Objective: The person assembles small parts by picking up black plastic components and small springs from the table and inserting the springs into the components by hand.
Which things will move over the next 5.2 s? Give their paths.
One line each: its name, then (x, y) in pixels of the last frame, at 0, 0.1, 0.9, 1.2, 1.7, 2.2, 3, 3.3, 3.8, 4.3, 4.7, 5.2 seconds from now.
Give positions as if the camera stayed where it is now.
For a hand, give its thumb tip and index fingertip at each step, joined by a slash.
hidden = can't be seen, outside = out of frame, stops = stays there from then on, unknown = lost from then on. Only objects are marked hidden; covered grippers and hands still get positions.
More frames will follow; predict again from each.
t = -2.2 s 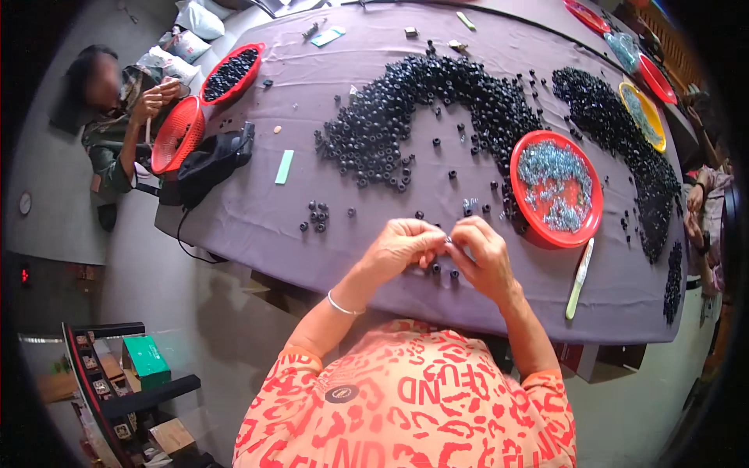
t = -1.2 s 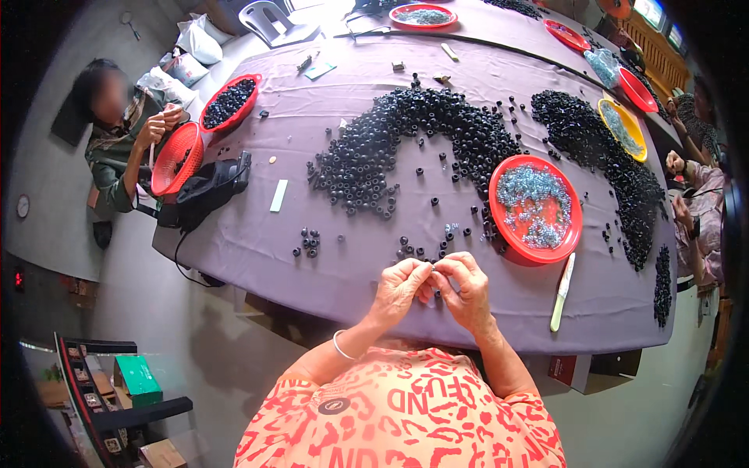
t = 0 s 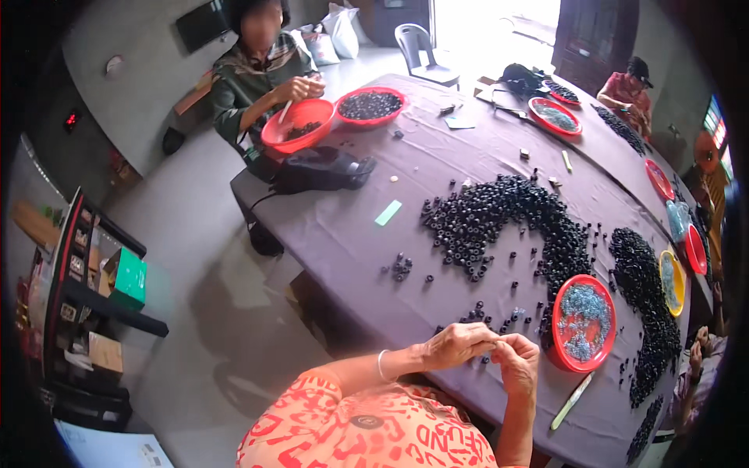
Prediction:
black plastic barrel component: (514, 284) (514, 284) (514, 284) (514, 284) (514, 284) (514, 284) (514, 284) (514, 284) (501, 292) (488, 300) (483, 333) (478, 349)
small metal spring: hidden hidden (504, 328) (519, 334) (511, 328) (504, 331) (499, 333) (517, 336) (516, 334) (519, 333) (493, 342) (486, 351)
left hand: (492, 345)/(497, 337) (494, 342)/(498, 335) (491, 303)/(485, 312) (490, 301)/(492, 297) (501, 330)/(511, 317) (500, 334)/(501, 329) (500, 322)/(490, 325) (496, 314)/(496, 306) (505, 282)/(505, 276) (485, 298)/(491, 290) (477, 329)/(485, 324) (473, 344)/(481, 339)
right hand: (499, 340)/(496, 340) (502, 337)/(499, 337) (507, 331)/(507, 329) (521, 336)/(522, 333) (515, 331)/(513, 328) (505, 334)/(502, 333) (501, 340)/(507, 336) (516, 343)/(521, 339) (516, 340)/(520, 338) (520, 339)/(525, 337) (499, 347)/(504, 343) (487, 356)/(491, 354)

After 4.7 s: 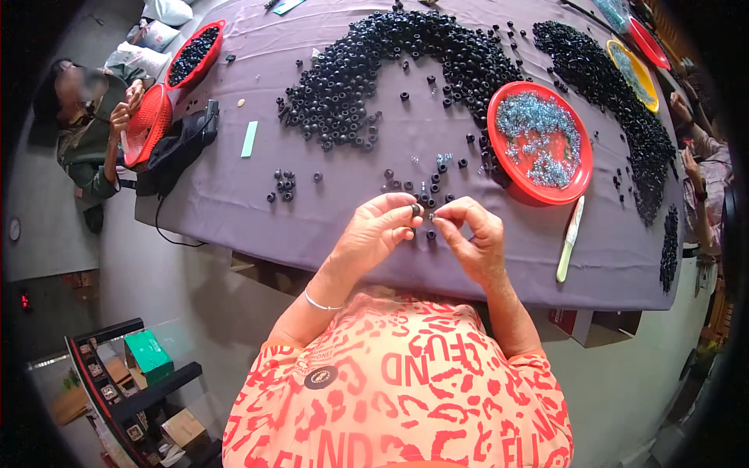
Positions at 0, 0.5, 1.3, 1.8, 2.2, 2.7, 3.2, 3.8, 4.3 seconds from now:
black plastic barrel component: (417, 209) (420, 230) (414, 230) (415, 243) (413, 256) (419, 303) (395, 267) (399, 249) (417, 253)
small metal spring: (431, 216) (427, 232) (421, 230) (418, 244) hidden hidden hidden hidden hidden
left hand: (404, 210)/(413, 198) (408, 228)/(417, 217) (404, 234)/(412, 217) (407, 242)/(410, 222) (408, 254)/(411, 240) (415, 303)/(416, 303) (393, 267)/(396, 268) (394, 249)/(398, 252) (410, 248)/(415, 254)
right hand: (441, 219)/(445, 213) (432, 237)/(434, 232) (428, 236)/(432, 232) (423, 251)/(425, 247) (421, 262)/(426, 258) (419, 311)/(424, 297) (413, 142)/(406, 132) (422, 162)/(420, 153) (453, 226)/(452, 213)

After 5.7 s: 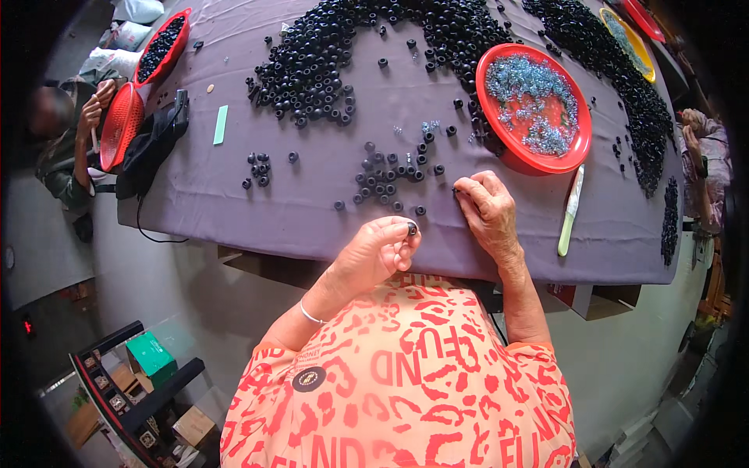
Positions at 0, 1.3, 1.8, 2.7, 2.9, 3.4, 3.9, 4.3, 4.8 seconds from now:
black plastic barrel component: (412, 228) (415, 233) (406, 292) hidden hidden hidden hidden hidden hidden
black plastic barrel component: (338, 206) (338, 206) (338, 206) (338, 206) (338, 206) (341, 204) (387, 225) (403, 239) (407, 275)
small black plastic plunger: (455, 190) (419, 234) (410, 291) hidden hidden hidden hidden hidden hidden
small metal spring: hidden hidden hidden hidden hidden (432, 180) (418, 224) (408, 238) hidden
left hand: (404, 226)/(411, 231) (406, 230)/(415, 232) (405, 285)/(405, 287) (321, 209)/(317, 208) (287, 175)/(274, 167) (344, 210)/(338, 199) (378, 225)/(384, 213) (394, 238)/(398, 221) (403, 275)/(400, 251)
right hand: (463, 193)/(461, 184) (426, 243)/(426, 232) (410, 301)/(413, 284) (417, 187)/(416, 177) (413, 157)/(417, 149) (437, 182)/(439, 175) (426, 227)/(421, 217) (414, 243)/(416, 237) (413, 285)/(418, 273)

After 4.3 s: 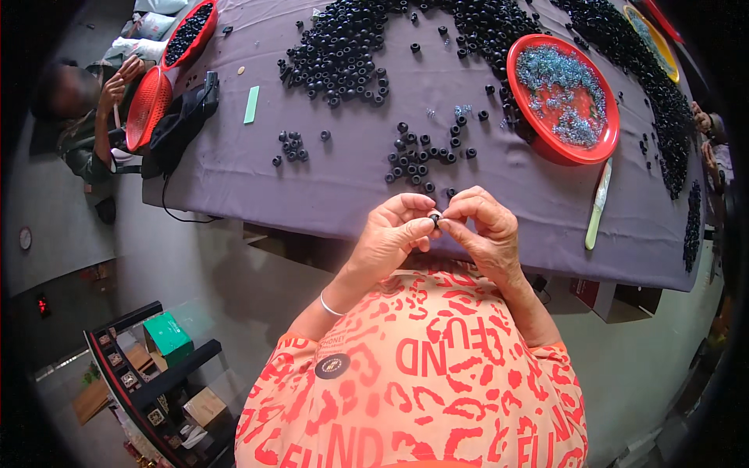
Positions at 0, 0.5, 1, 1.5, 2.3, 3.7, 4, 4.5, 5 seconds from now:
black plastic barrel component: (434, 218) (437, 255) (433, 271) (427, 257) (429, 235) (443, 220) (443, 221) (446, 225) (442, 233)
small black plastic plunger: hidden hidden hidden hidden hidden (462, 214) (458, 221) (455, 228) (447, 236)
left hand: (425, 219)/(429, 202) (432, 257)/(429, 233) (430, 275)/(433, 261) (426, 271)/(428, 266) (430, 244)/(429, 244) (435, 220)/(447, 216) (434, 218)/(446, 218) (435, 221)/(445, 223) (435, 229)/(442, 234)
right hand: (444, 225)/(447, 218) (441, 268)/(447, 255) (432, 285)/(440, 273) (478, 191)/(472, 170) (507, 136)/(503, 118) (469, 226)/(469, 211) (465, 230)/(467, 218) (462, 233)/(462, 222) (456, 242)/(454, 232)

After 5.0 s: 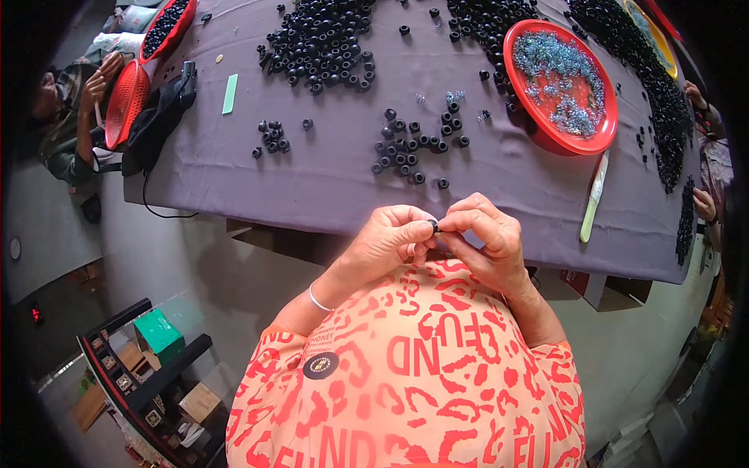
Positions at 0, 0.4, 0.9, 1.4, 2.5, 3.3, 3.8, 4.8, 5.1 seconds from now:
black plastic barrel component: (433, 226) (427, 237) (421, 273) (416, 272) (302, 114) stops
black plastic barrel component: hidden hidden hidden hidden hidden (428, 121) (423, 173) (422, 220) (426, 233)
small metal spring: hidden hidden hidden hidden hidden (477, 128) (439, 175) (427, 221) hidden
left hand: (425, 221)/(432, 226) (422, 237)/(425, 238) (424, 274)/(421, 273) (415, 278)/(413, 270) (392, 120)/(388, 109) (425, 124)/(431, 118) (412, 170)/(428, 167) (415, 225)/(424, 221) (421, 236)/(427, 235)
right hand: (447, 234)/(445, 224) (436, 250)/(436, 232) (429, 283)/(426, 266) (416, 287)/(421, 268) (482, 135)/(489, 124) (480, 137)/(481, 126) (442, 185)/(434, 160) (438, 223)/(438, 216) (436, 240)/(441, 231)

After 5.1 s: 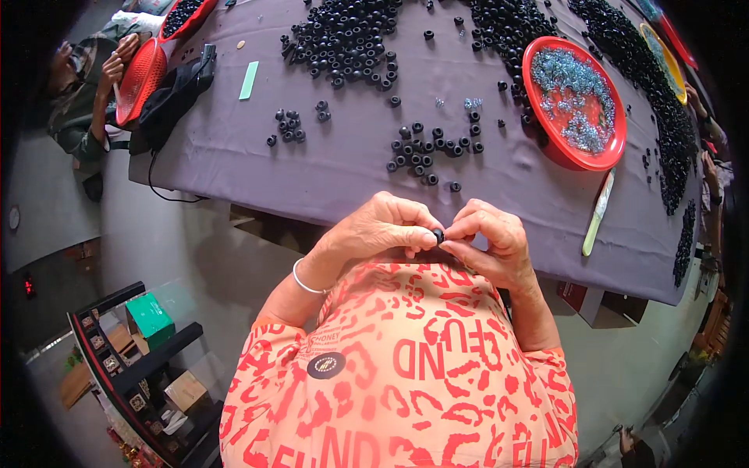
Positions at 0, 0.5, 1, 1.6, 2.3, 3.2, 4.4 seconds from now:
black plastic barrel component: (438, 235) (441, 258) (425, 232) (432, 215) (449, 220) (450, 221) (442, 280)
small black plastic plunger: (501, 123) (501, 123) (503, 125) (480, 165) (467, 218) (458, 224) hidden
left hand: (433, 238)/(438, 238) (437, 261)/(432, 266) (424, 234)/(430, 239) (427, 212)/(437, 221) (438, 216)/(452, 222) (440, 216)/(450, 221) (439, 279)/(435, 285)
right hand: (447, 243)/(453, 234) (440, 270)/(448, 256) (503, 141)/(507, 133) (485, 171)/(485, 159) (472, 229)/(474, 217) (460, 232)/(468, 222) (438, 295)/(444, 276)

